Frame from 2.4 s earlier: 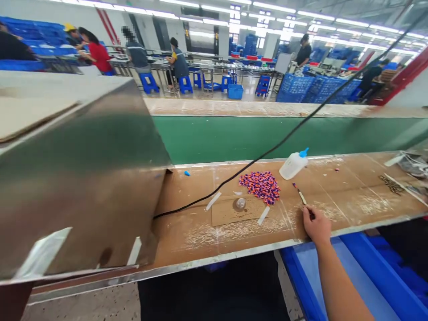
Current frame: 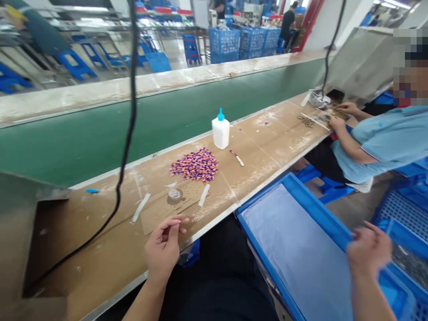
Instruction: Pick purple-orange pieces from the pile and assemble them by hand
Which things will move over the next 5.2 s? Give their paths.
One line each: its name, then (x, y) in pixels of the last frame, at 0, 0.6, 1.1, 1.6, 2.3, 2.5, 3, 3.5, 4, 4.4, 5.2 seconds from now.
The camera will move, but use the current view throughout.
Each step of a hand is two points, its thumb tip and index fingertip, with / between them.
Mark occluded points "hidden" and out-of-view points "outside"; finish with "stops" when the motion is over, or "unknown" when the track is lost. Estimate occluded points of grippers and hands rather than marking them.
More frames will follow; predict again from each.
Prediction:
small pink piece: hidden (156, 240) (151, 240) (158, 236) (155, 237) (154, 236) (153, 235) (152, 232) (166, 224) stops
small purple-orange piece: hidden hidden (187, 180) (182, 184) (174, 198) (174, 198) (174, 199) (172, 187) (177, 216) (171, 221) (175, 220)
left hand: (178, 220)/(180, 223) (154, 241)/(159, 239) (152, 241)/(156, 239) (160, 238)/(164, 237) (156, 236)/(160, 235) (155, 235)/(161, 233) (150, 235)/(157, 227) (147, 231)/(159, 227) (165, 224)/(168, 218) (162, 222)/(169, 220) (165, 225)/(167, 220)

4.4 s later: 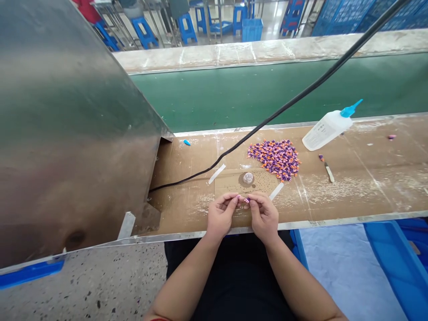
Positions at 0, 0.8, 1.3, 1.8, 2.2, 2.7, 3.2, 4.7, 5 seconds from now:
small pink piece: (240, 198) (241, 199) (238, 197) (242, 201) (241, 199) (238, 200) (240, 199) (246, 199) (293, 198)
small purple-orange piece: (247, 201) (249, 201) (247, 201) (247, 201) (246, 200) (241, 200) (243, 200) (248, 199) (294, 199)
right hand: (252, 200)/(245, 198) (252, 200)/(246, 200) (249, 202)/(247, 201) (250, 204)/(247, 202) (247, 203)/(245, 202) (244, 203)/(240, 202) (244, 203)/(241, 202) (254, 202)/(249, 200) (293, 197)/(288, 201)

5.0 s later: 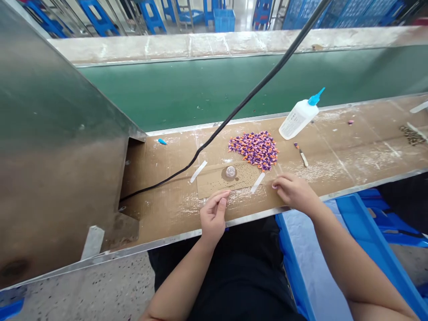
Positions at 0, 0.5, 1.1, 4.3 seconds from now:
right hand: (274, 186)/(270, 190) (272, 191)/(268, 188) (286, 216)/(281, 216) (234, 168)/(231, 172)

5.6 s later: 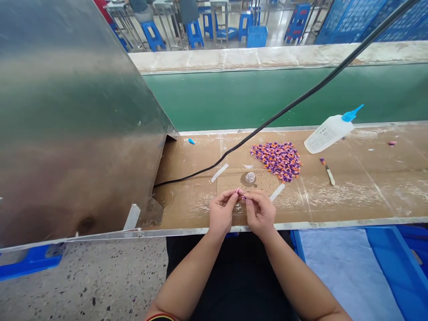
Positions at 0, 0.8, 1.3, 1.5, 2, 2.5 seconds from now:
left hand: (240, 192)/(237, 192) (234, 194)/(233, 194) (236, 195)/(234, 194) (237, 195)/(235, 194) (239, 198)/(241, 195) (237, 200)/(238, 191)

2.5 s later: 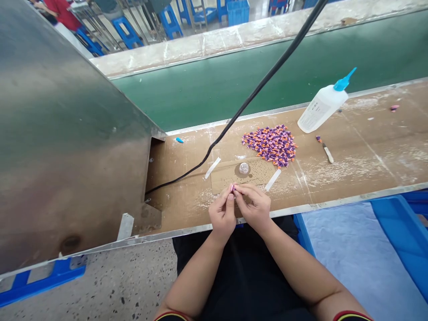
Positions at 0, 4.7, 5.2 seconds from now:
small pink piece: hidden (182, 259) (234, 195)
left hand: (231, 194)/(232, 185) (186, 245)/(195, 246) (232, 188)/(235, 194)
right hand: (237, 190)/(230, 189) (258, 153)/(257, 155) (254, 160)/(251, 158)

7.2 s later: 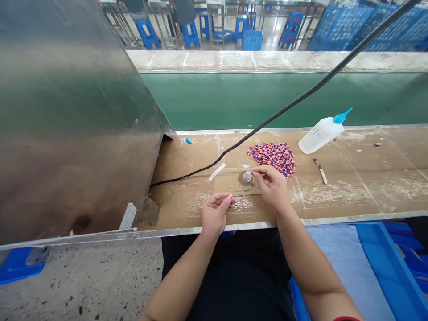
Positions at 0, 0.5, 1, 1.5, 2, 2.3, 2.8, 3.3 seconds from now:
small purple-orange piece: (251, 172) (241, 195) (236, 200) (232, 197) (233, 197) (234, 196) stops
right hand: (252, 173)/(249, 174) (244, 192)/(238, 192) (240, 198)/(233, 198) (234, 199)/(230, 198) (235, 197)/(230, 197) (235, 197)/(231, 197) stops

